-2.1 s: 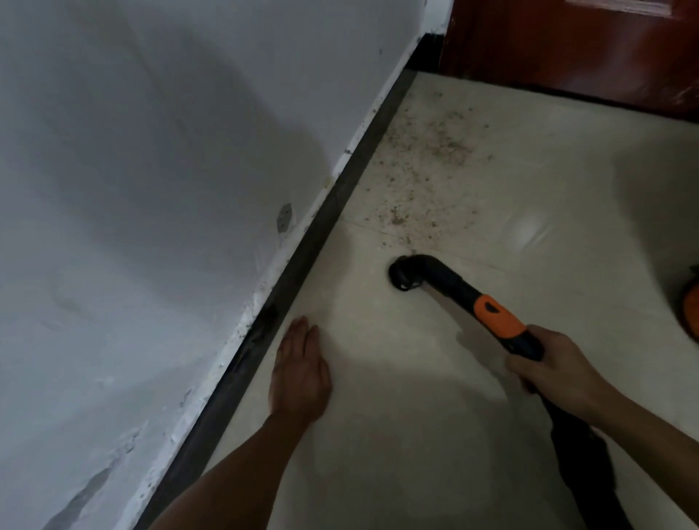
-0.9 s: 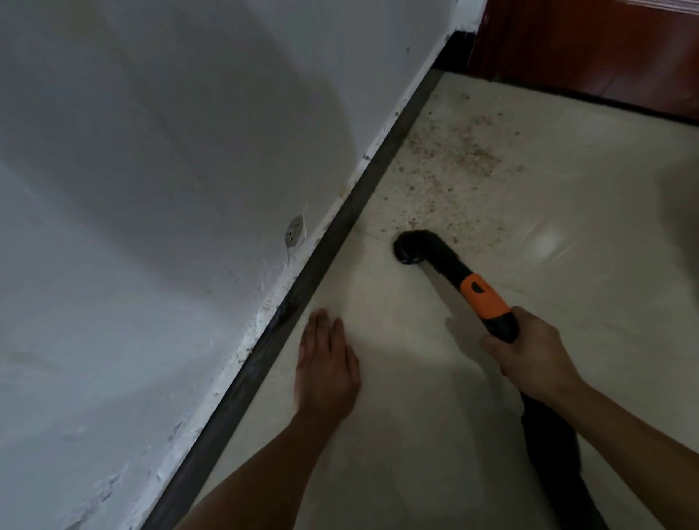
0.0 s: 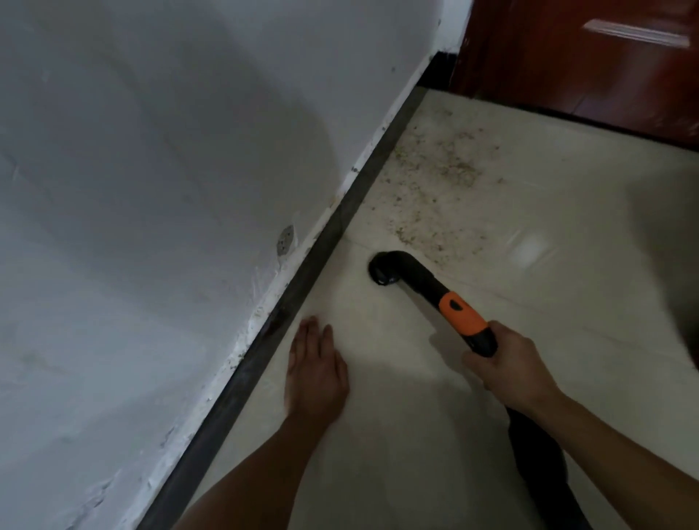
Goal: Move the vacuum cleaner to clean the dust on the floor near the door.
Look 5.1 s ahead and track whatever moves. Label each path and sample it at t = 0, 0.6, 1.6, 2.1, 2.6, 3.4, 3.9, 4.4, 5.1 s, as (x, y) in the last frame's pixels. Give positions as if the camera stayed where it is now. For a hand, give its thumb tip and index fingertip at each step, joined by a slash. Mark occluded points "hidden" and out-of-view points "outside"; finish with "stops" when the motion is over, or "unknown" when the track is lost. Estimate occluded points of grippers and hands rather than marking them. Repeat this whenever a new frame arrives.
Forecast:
black vacuum hose with orange-trimmed handle and nozzle: (477, 335) (572, 344) (450, 240) (461, 305) (600, 406) (591, 316) (556, 294) (538, 297) (501, 274)
left hand: (335, 353)/(325, 331) (352, 335)/(338, 313) (363, 327)/(346, 307) (357, 334)/(344, 311) (375, 312)/(365, 289) (396, 290)/(381, 267) (395, 289)/(380, 267) (393, 290)/(379, 270) (398, 287)/(382, 265)
right hand: (464, 359)/(477, 352) (552, 361)/(563, 359) (436, 256)/(445, 253) (450, 328)/(458, 320) (582, 427)/(587, 419) (569, 327)/(581, 325) (536, 300)/(549, 297) (523, 311)/(534, 289) (488, 285)/(497, 266)

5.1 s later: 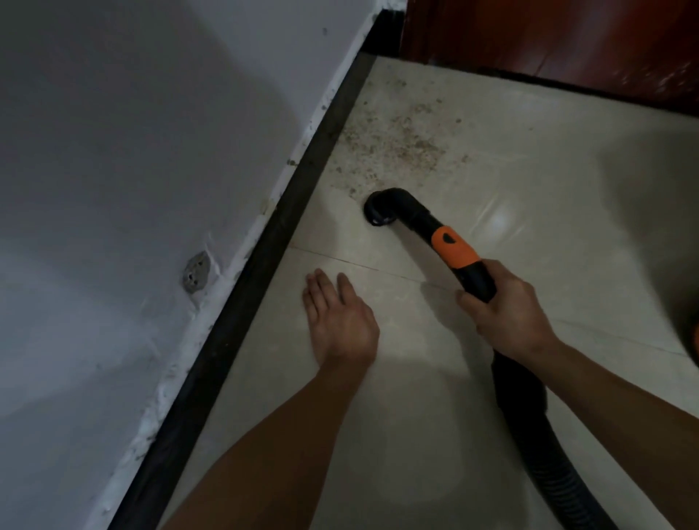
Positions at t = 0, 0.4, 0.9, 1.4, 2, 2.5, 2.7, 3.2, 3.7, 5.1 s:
black vacuum hose with orange-trimmed handle and nozzle: (473, 275) (453, 236) (410, 200) (509, 277) (511, 234) (427, 192) (453, 214) (558, 223) (604, 243) (505, 206)
left hand: (357, 301)/(337, 275) (357, 299)/(337, 276) (356, 301)/(336, 280) (356, 294)/(335, 271) (359, 299)/(335, 282) (358, 305)/(335, 286) (357, 308)/(335, 290) (367, 241)/(350, 222) stops
right hand: (459, 291)/(468, 265) (441, 252)/(451, 230) (399, 217)/(405, 203) (500, 299)/(503, 282) (500, 254)/(508, 244) (419, 212)/(429, 197) (448, 235)/(451, 215) (542, 243)/(554, 231) (583, 260)/(601, 246) (493, 224)/(499, 207)

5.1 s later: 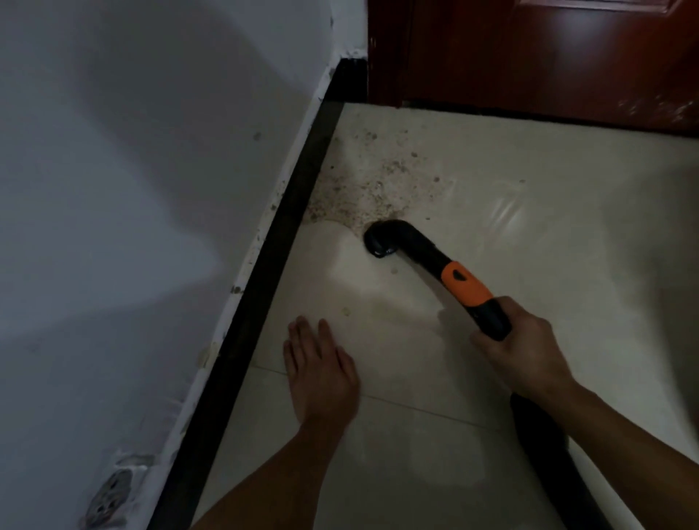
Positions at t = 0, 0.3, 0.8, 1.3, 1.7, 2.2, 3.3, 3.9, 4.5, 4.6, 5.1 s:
black vacuum hose with orange-trimmed handle and nozzle: (487, 314) (462, 299) (419, 254) (407, 279) (437, 308) (537, 311) (618, 296) (557, 275) (533, 260) (515, 268) (470, 228)
left hand: (336, 351)/(319, 326) (336, 352)/(319, 328) (338, 348)/(318, 322) (339, 347)/(319, 323) (335, 351)/(319, 324) (361, 276)/(340, 257) (369, 267)/(339, 257) (372, 273)/(345, 260) (356, 281)/(343, 256) (357, 281)/(343, 256) (358, 275)/(342, 256)
right hand: (473, 335)/(479, 313) (452, 319)/(458, 296) (411, 275)/(416, 257) (400, 301)/(399, 282) (429, 331)/(429, 307) (520, 331)/(530, 316) (608, 323)/(615, 303) (544, 295)/(555, 284) (519, 284)/(528, 269) (505, 288)/(515, 273) (462, 250)/(469, 235)

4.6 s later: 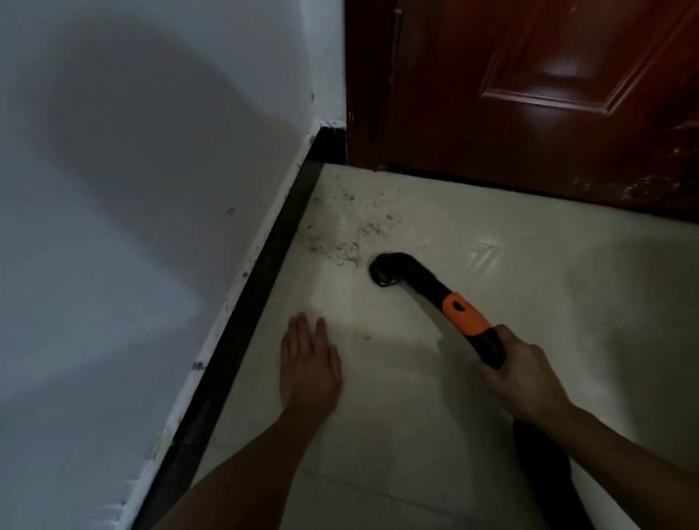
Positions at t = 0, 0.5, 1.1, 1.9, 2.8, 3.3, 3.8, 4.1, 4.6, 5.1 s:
black vacuum hose with orange-trimmed handle and nozzle: (485, 343) (441, 299) (401, 270) (498, 303) (409, 243) (382, 251) (496, 325) (512, 299) (481, 274) (438, 244)
left hand: (330, 347)/(317, 320) (331, 344)/(316, 321) (330, 343)/(316, 321) (324, 342)/(316, 322) (325, 322)/(316, 304) stops
right hand: (476, 363)/(485, 348) (433, 321)/(440, 306) (395, 290)/(401, 274) (485, 324)/(495, 309) (400, 258)/(413, 247) (378, 270)/(388, 256) (484, 343)/(494, 328) (498, 317)/(512, 303) (471, 292)/(483, 279) (430, 260)/(442, 246)

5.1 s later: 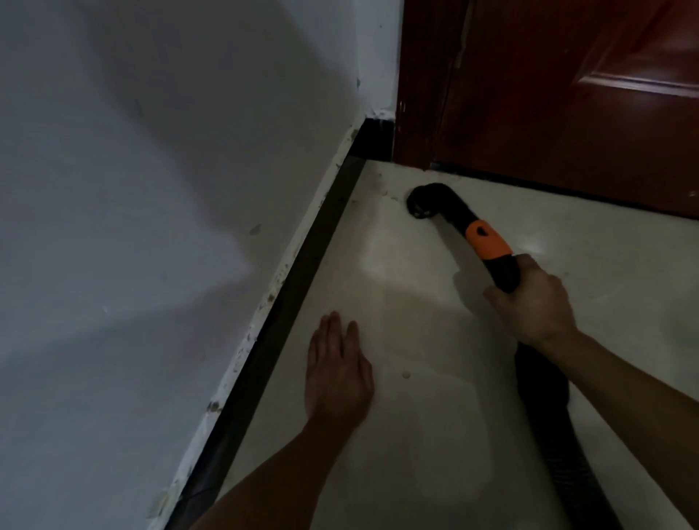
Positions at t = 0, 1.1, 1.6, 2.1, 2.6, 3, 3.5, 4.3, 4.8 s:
black vacuum hose with orange-trimmed handle and nozzle: (501, 269) (446, 301) (435, 212) (581, 268) (568, 264) (676, 375) (633, 417) (580, 260) (434, 255)
right hand: (489, 289)/(506, 272) (442, 328)/(445, 303) (430, 220)/(450, 198) (572, 279)/(604, 261) (551, 272)/(574, 261) (643, 395)/(664, 378) (618, 450)/(618, 425) (558, 280)/(567, 270) (421, 277)/(425, 269)

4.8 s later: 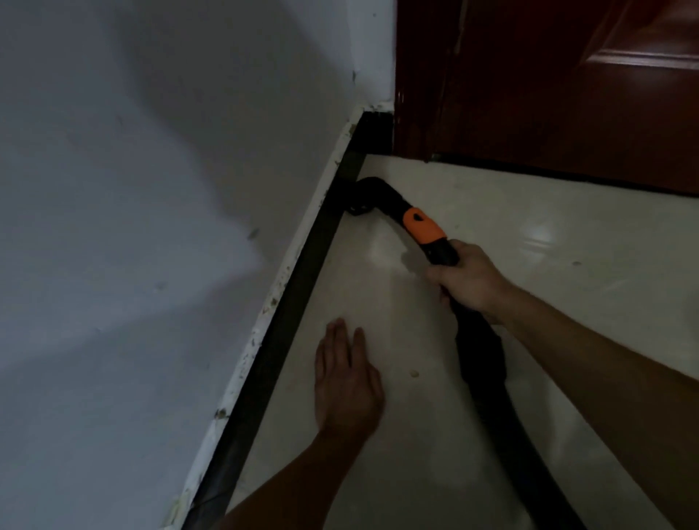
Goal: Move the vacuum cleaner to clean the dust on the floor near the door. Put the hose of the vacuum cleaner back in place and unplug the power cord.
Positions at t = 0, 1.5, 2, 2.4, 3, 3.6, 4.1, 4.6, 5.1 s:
left hand: (367, 366)/(356, 337) outside unknown

